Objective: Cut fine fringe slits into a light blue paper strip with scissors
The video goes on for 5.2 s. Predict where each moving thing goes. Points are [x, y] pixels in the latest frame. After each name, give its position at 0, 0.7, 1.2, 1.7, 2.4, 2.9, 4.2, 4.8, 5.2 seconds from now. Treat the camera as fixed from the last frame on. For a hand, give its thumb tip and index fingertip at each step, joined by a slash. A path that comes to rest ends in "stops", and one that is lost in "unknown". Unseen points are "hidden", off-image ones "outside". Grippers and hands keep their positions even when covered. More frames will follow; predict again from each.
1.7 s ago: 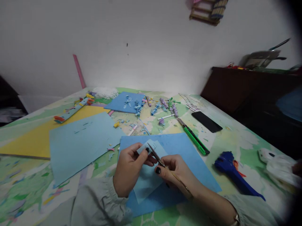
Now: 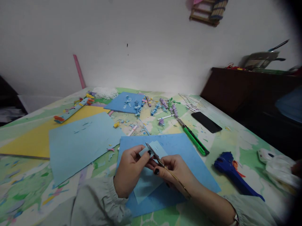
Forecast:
gold-handled scissors: [164, 166] [164, 166] [164, 166] [165, 167] [165, 167] [164, 166] [164, 166] [165, 165] [172, 160]
light blue paper strip: [146, 150] [146, 151] [146, 150] [145, 147] [145, 147] [146, 149] [147, 151] [137, 139] [136, 137]
left hand: [155, 152]/[156, 158] [156, 152]/[158, 157] [155, 151]/[157, 156] [151, 148]/[153, 152] [152, 149]/[153, 154] [154, 150]/[155, 155] [156, 152]/[157, 157] [144, 139]/[144, 145] [142, 137]/[141, 138]
right hand: [153, 169]/[163, 175] [153, 168]/[163, 175] [155, 168]/[163, 175] [155, 169]/[165, 177] [153, 171]/[165, 177] [154, 169]/[165, 175] [153, 169]/[164, 175] [154, 175]/[162, 156] [164, 172]/[157, 139]

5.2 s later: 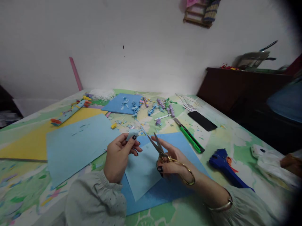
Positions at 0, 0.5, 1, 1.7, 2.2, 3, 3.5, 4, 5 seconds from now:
gold-handled scissors: [167, 158] [162, 159] [167, 158] [163, 164] stops
light blue paper strip: [132, 136] [135, 135] [135, 136] [141, 147] [141, 148] stops
left hand: [138, 136]/[138, 137] [140, 137]/[139, 139] [140, 138]/[138, 144] [149, 149]/[149, 156] [146, 152]/[147, 158] stops
right hand: [159, 169]/[154, 138] [153, 170]/[160, 156] [156, 160]/[165, 169] [153, 172]/[169, 178] [153, 172]/[169, 178] [150, 173]/[168, 178] [151, 171]/[166, 179] [151, 175]/[168, 179] [150, 173]/[167, 178]

